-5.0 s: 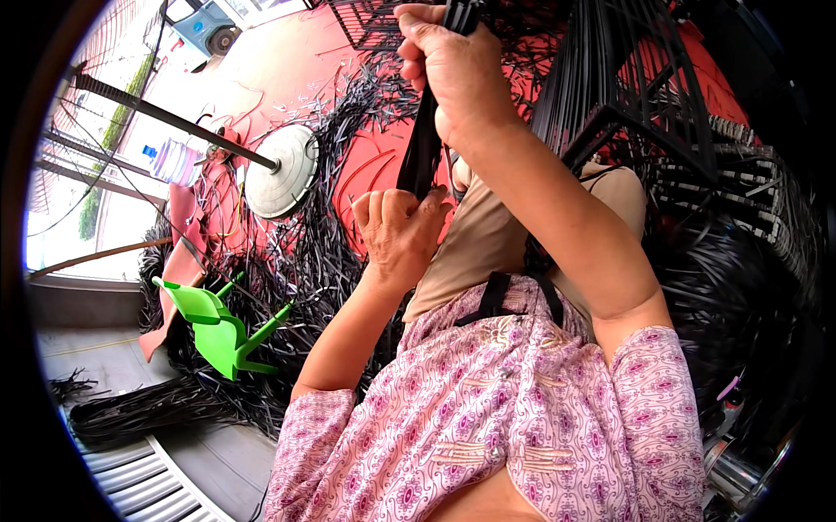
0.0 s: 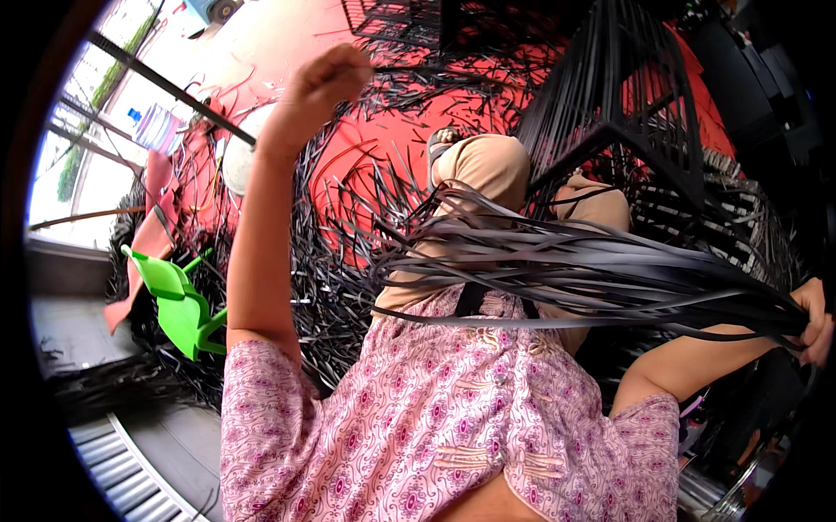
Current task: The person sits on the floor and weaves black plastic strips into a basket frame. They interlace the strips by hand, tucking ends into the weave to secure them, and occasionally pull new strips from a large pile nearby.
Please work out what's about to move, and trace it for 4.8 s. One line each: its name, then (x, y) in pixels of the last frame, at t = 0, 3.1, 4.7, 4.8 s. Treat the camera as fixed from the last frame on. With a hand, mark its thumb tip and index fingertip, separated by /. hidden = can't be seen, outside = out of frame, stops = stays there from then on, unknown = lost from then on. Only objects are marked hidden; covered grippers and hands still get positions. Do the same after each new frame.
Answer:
bundle of long black plastic strips: hidden (395, 22) (513, 190) (530, 202)
single black plastic strip: hidden hidden (240, 176) (223, 183)
left hand: (360, 76)/(363, 78) (268, 114)/(269, 107) (238, 136)/(258, 136) (212, 123)/(233, 120)

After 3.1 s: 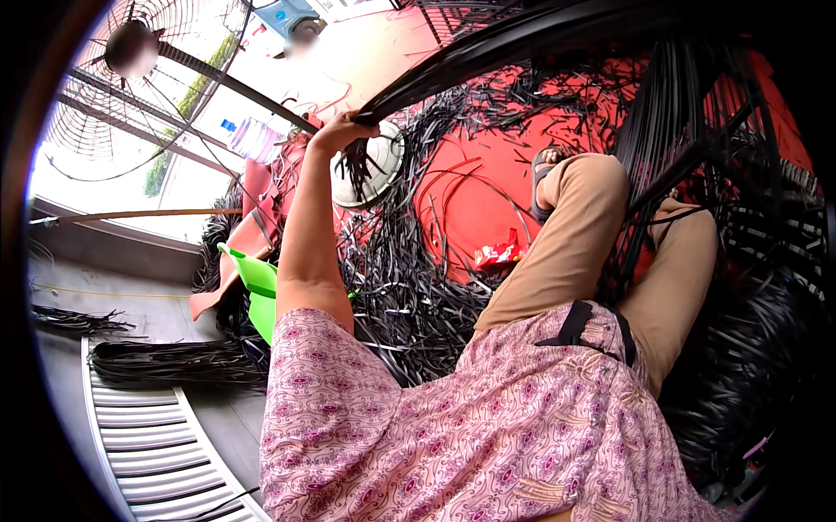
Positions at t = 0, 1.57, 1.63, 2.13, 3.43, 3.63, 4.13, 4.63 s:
bundle of long black plastic strips: (503, 46) (622, 216) (638, 228) (754, 206) (550, 130) (489, 117) (468, 122) (458, 125)
single black plastic strip: hidden (353, 187) (335, 193) (282, 100) hidden hidden hidden hidden
left hand: (380, 130)/(380, 123) (351, 150)/(370, 150) (323, 135)/(343, 134) outside unknown
right hand: (610, 2)/(617, 15) (727, 104)/(731, 114) (736, 103)/(739, 114) unknown

